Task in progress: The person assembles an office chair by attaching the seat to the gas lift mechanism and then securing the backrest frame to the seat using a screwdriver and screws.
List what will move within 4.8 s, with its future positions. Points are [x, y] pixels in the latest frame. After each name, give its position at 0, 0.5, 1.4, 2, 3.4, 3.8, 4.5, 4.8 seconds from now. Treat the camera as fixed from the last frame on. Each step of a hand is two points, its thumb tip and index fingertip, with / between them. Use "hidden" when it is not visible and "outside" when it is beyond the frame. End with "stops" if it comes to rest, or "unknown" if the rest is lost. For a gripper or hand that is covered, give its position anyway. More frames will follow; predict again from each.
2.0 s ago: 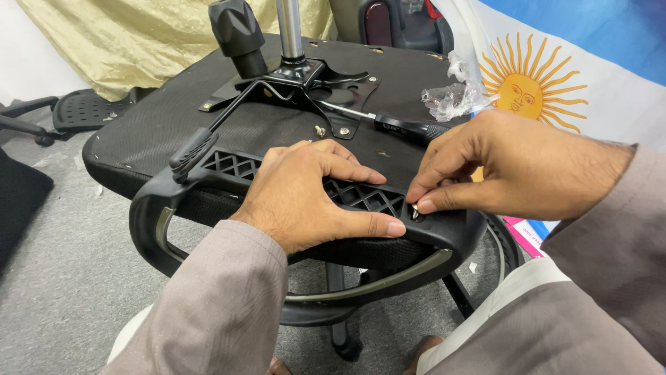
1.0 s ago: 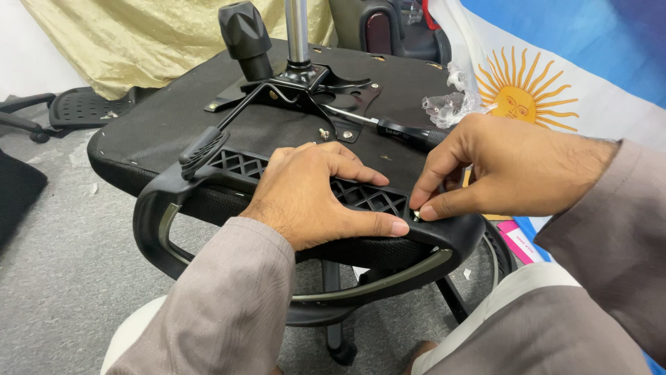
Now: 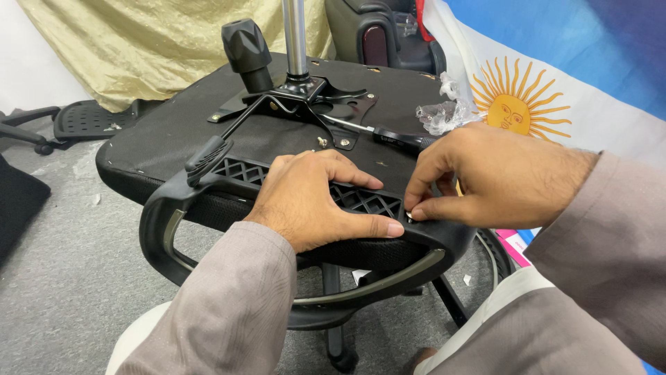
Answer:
small silver screw: hidden hidden hidden [325, 142] [347, 167] [358, 173] [356, 177] [355, 178]
left hand: [395, 238]/[371, 189] [396, 229]/[370, 185] [365, 170]/[351, 153] [323, 149]/[319, 147] [326, 175]/[331, 164] [332, 190]/[335, 176] stops
right hand: [408, 220]/[409, 212] [412, 221]/[410, 210] [417, 216]/[414, 207] [346, 201]/[351, 190] [346, 178]/[345, 162] [355, 184]/[354, 168] [353, 189]/[353, 178] [353, 190]/[352, 177]

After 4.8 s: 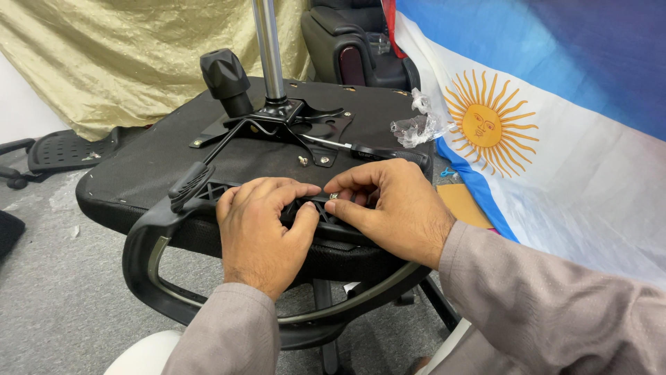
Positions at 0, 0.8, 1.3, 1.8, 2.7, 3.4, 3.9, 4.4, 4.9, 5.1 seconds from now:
small silver screw: [333, 196] [332, 195] [332, 195] [334, 189] [326, 188] [322, 186] [319, 185] [313, 190] stops
left hand: [310, 207]/[315, 196] [312, 207]/[314, 198] [310, 206]/[314, 197] [307, 207]/[314, 196] [304, 206]/[308, 187] [303, 206]/[302, 192] [299, 205]/[301, 193] [297, 200]/[301, 194] [290, 202]/[302, 192] [285, 208]/[301, 192]
right hand: [331, 208]/[331, 196] [330, 208]/[329, 194] [330, 206]/[329, 193] [333, 199]/[334, 189] [323, 200]/[317, 186] [321, 198]/[315, 182] [317, 195]/[311, 179] [313, 201]/[313, 185] [322, 200]/[320, 187] [321, 199]/[317, 187]

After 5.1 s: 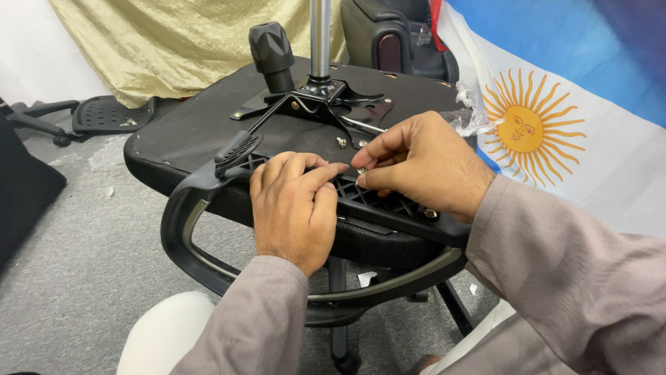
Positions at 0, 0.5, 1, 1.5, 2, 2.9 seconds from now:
small silver screw: [360, 172] [360, 161] [336, 166] [332, 172] [325, 172] hidden
left hand: [327, 185]/[343, 171] [316, 191]/[322, 164] [330, 186]/[329, 175] [331, 193]/[315, 173] [314, 194]/[306, 173] [318, 196]/[307, 176]
right hand: [364, 179]/[360, 168] [361, 170]/[359, 158] [339, 172]/[335, 160] [335, 177]/[335, 163] [334, 176]/[330, 161] [321, 180]/[322, 173]

